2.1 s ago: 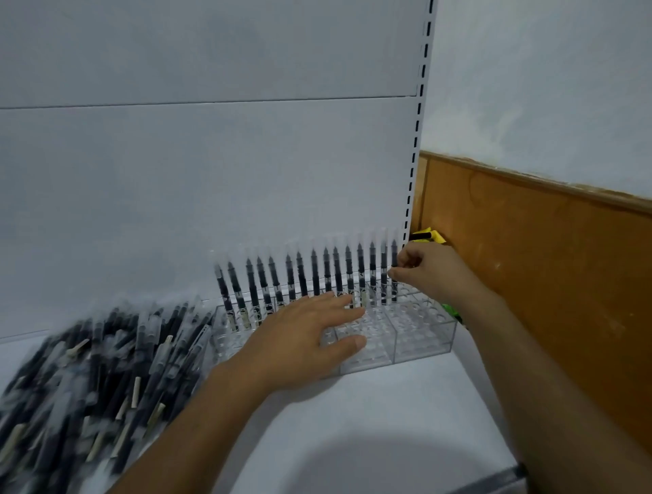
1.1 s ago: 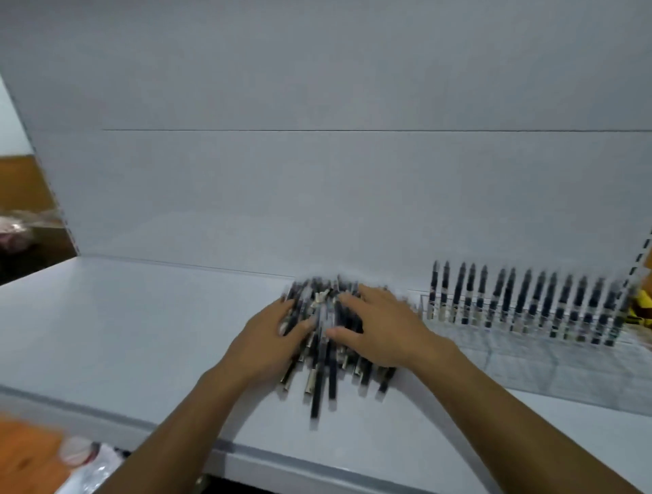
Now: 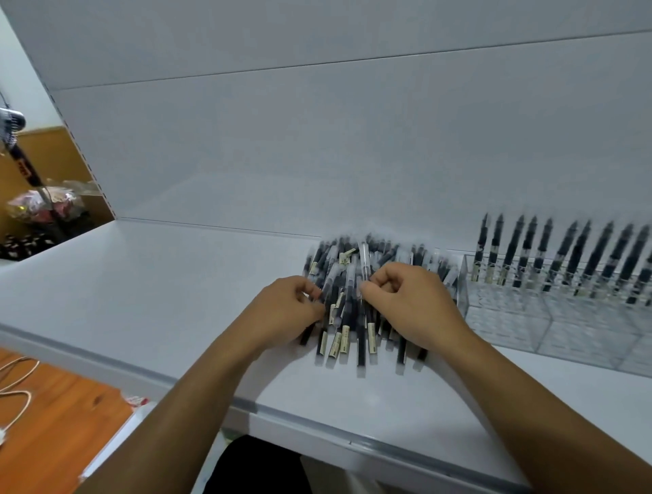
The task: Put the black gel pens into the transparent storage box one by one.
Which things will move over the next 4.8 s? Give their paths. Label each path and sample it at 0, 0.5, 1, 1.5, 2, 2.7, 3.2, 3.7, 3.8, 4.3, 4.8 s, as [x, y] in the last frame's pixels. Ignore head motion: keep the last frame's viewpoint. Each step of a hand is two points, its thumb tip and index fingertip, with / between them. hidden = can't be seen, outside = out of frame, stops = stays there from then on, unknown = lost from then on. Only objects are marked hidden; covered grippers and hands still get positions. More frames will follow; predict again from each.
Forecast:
black gel pen: [367, 295] [378, 289] [465, 249] outside outside outside outside outside stops
black gel pen: [328, 287] [349, 271] [408, 254] outside outside outside outside [585, 255] [546, 250] [505, 221] [481, 252]
black gel pen: [312, 311] [340, 277] [401, 235] outside outside outside outside [587, 215] [547, 214] [446, 206] [468, 206]
left hand: [323, 304]/[323, 298] [362, 281]/[343, 290] [435, 219]/[429, 239] outside outside outside outside [637, 213]/[629, 227] [594, 213]/[587, 226] [450, 191]/[474, 199] [476, 208]/[493, 202]
right hand: [362, 282]/[371, 295] [374, 262]/[375, 276] [458, 224]/[461, 238] outside outside outside outside [637, 198]/[615, 218] [585, 197]/[576, 216] [521, 186]/[525, 198] [499, 207]/[499, 214]

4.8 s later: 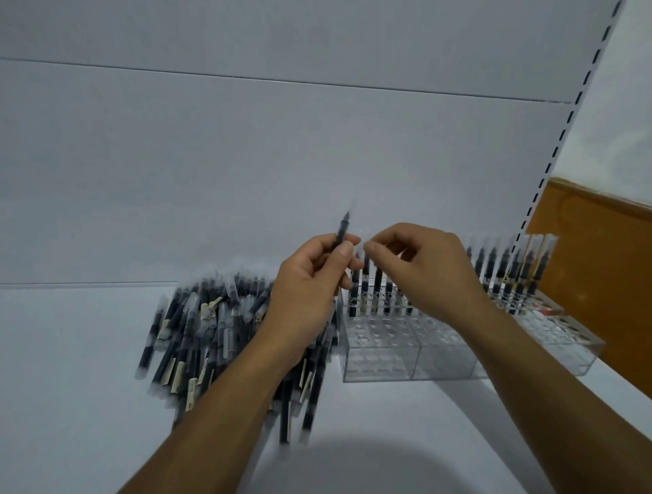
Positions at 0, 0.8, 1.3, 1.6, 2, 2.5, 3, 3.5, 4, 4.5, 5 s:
black gel pen: [337, 242] [394, 251] [371, 280] [369, 283] stops
black gel pen: hidden hidden hidden hidden hidden hidden [227, 314] [236, 299] [241, 289] [240, 283] [292, 241]
black gel pen: hidden hidden hidden hidden hidden hidden hidden hidden hidden [200, 286] [249, 236]
black gel pen: hidden hidden hidden hidden hidden hidden [170, 338] [159, 359] [149, 335] [156, 299] [205, 293]
left hand: [345, 244]/[359, 237] [359, 296]/[338, 261] [356, 296]/[342, 267] [356, 296]/[343, 269] [295, 272]/[289, 256] [178, 328]/[171, 325] [196, 327]/[167, 339] [186, 324]/[174, 321] [228, 296]/[209, 304] [187, 276]/[189, 289] [233, 240]/[240, 243]
right hand: [364, 241]/[365, 247] [406, 217]/[406, 220] [365, 253]/[373, 260] [364, 257]/[373, 265] [329, 276]/[340, 281] [210, 336]/[224, 316] [233, 315]/[223, 305] [235, 307]/[232, 294] [237, 300]/[238, 292] [236, 296]/[235, 294] [287, 251]/[281, 238]

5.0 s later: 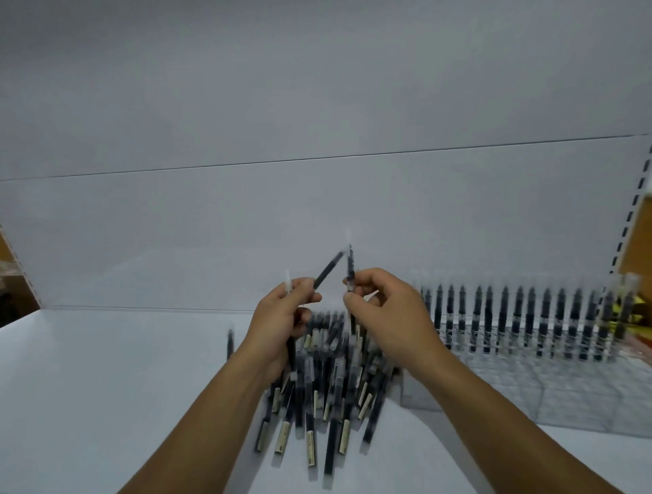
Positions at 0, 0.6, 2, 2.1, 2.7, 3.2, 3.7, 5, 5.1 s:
black gel pen: [351, 283] [461, 288] [443, 317] [443, 317] [443, 317] [443, 317] [443, 317] [443, 317] hidden
black gel pen: [322, 277] [419, 256] [479, 294] [470, 299] [455, 316] [455, 317] [455, 318] [455, 318] hidden
black gel pen: [290, 321] [373, 313] [388, 313] [389, 313] [389, 303] [452, 284] [502, 278] [467, 318] hidden
left hand: [310, 281]/[315, 283] [400, 272]/[403, 271] [398, 277]/[418, 284] [400, 276]/[422, 284] [384, 260]/[400, 259] [461, 257]/[479, 252] [462, 334]/[454, 319] [433, 345]/[428, 325] [388, 331]/[388, 316]
right hand: [349, 291]/[345, 281] [456, 282]/[452, 282] [470, 288]/[471, 290] [457, 296]/[461, 299] [457, 306]/[460, 306] [455, 307]/[457, 304] [489, 288]/[492, 283] [460, 323]/[471, 326] [436, 315]/[449, 321]

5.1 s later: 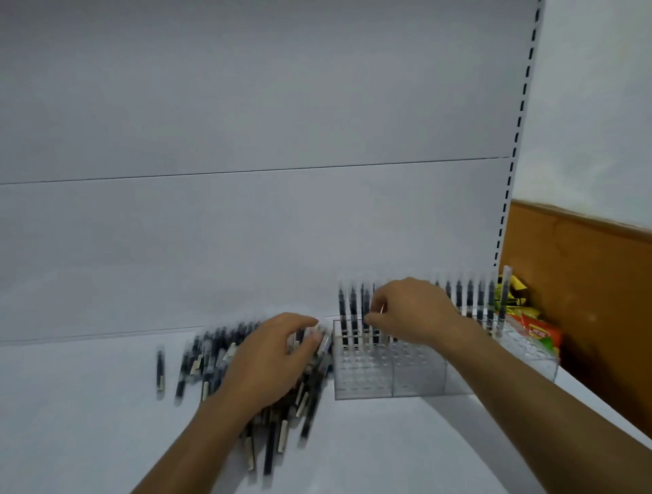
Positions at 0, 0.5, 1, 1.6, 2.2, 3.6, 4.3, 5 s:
black gel pen: hidden hidden hidden [244, 439] [240, 436] [418, 286] [401, 304] hidden
black gel pen: hidden hidden [179, 371] [178, 382] [184, 363] [343, 305] [389, 298] [399, 305]
black gel pen: [160, 372] [157, 370] hidden hidden [171, 351] [332, 285] [378, 277] [391, 282]
left hand: [319, 331]/[319, 318] [169, 368]/[163, 358] [173, 367]/[162, 370] [182, 378]/[173, 377] [185, 364]/[192, 350] [345, 308]/[340, 284] [389, 300]/[385, 276] [403, 306]/[400, 282]
right hand: [362, 313]/[373, 317] [237, 360]/[259, 347] [203, 401]/[236, 378] [216, 398]/[225, 389] [214, 398]/[220, 397] [411, 289]/[417, 290] [395, 301]/[401, 300] [399, 291]/[395, 289]

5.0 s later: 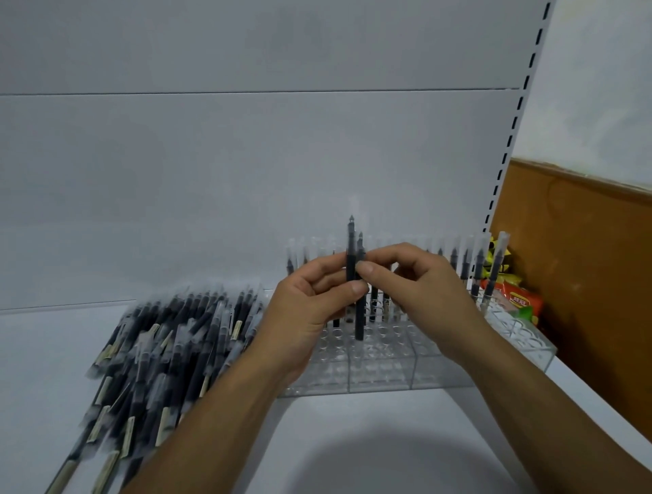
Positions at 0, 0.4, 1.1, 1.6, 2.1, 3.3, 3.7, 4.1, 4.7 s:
black gel pen: [360, 283] [397, 251] [376, 292] hidden hidden hidden hidden hidden hidden
black gel pen: [350, 253] [346, 251] [359, 255] [386, 261] [409, 261] hidden hidden hidden hidden
black gel pen: hidden hidden hidden hidden hidden hidden hidden [96, 364] [86, 344]
left hand: [364, 285]/[362, 252] [361, 278]/[351, 254] [366, 286]/[362, 257] [381, 292]/[377, 268] [373, 333]/[365, 305] [193, 315]/[196, 297] [122, 334]/[118, 325] [123, 343]/[103, 357] [104, 340]/[106, 344]
right hand: [361, 264]/[357, 261] [402, 235]/[396, 238] [375, 278]/[377, 278] [394, 247]/[393, 254] [413, 241]/[416, 246] [234, 321]/[247, 315] [140, 367]/[166, 326] [165, 332]/[162, 330] [183, 330]/[181, 300]

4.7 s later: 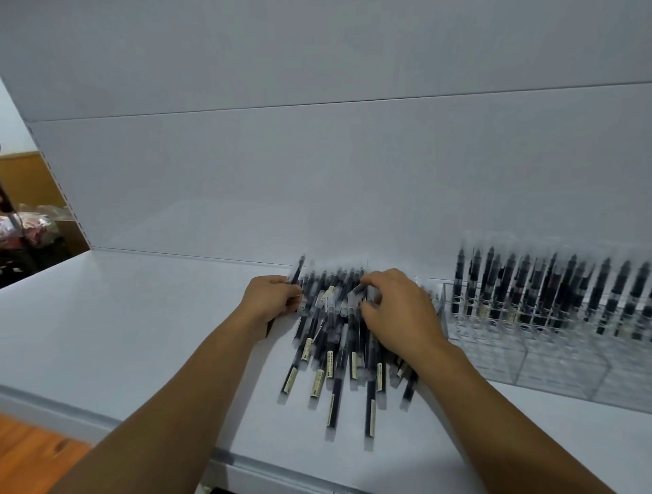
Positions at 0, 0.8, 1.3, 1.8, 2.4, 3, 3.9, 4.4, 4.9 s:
black gel pen: [363, 288] [373, 257] [393, 247] [629, 240] [634, 266] [614, 297] hidden hidden hidden
black gel pen: [287, 291] [292, 256] [374, 220] [513, 229] [606, 259] [608, 271] outside outside [635, 301]
black gel pen: hidden [287, 296] [361, 262] [471, 275] [556, 298] [554, 304] [562, 305] [561, 305] [570, 308]
left hand: [297, 291]/[299, 294] [302, 267]/[304, 269] [399, 228]/[395, 240] [502, 227]/[517, 249] [592, 257]/[618, 276] [599, 271]/[613, 289] [597, 259]/[627, 292] [600, 260]/[623, 291] [627, 281]/[642, 297]
right hand: [363, 294]/[359, 270] [368, 256]/[361, 252] [400, 266]/[405, 251] [581, 263]/[600, 249] [604, 270]/[608, 263] [612, 280]/[605, 280] outside [647, 250]/[651, 256] [645, 261]/[631, 278]

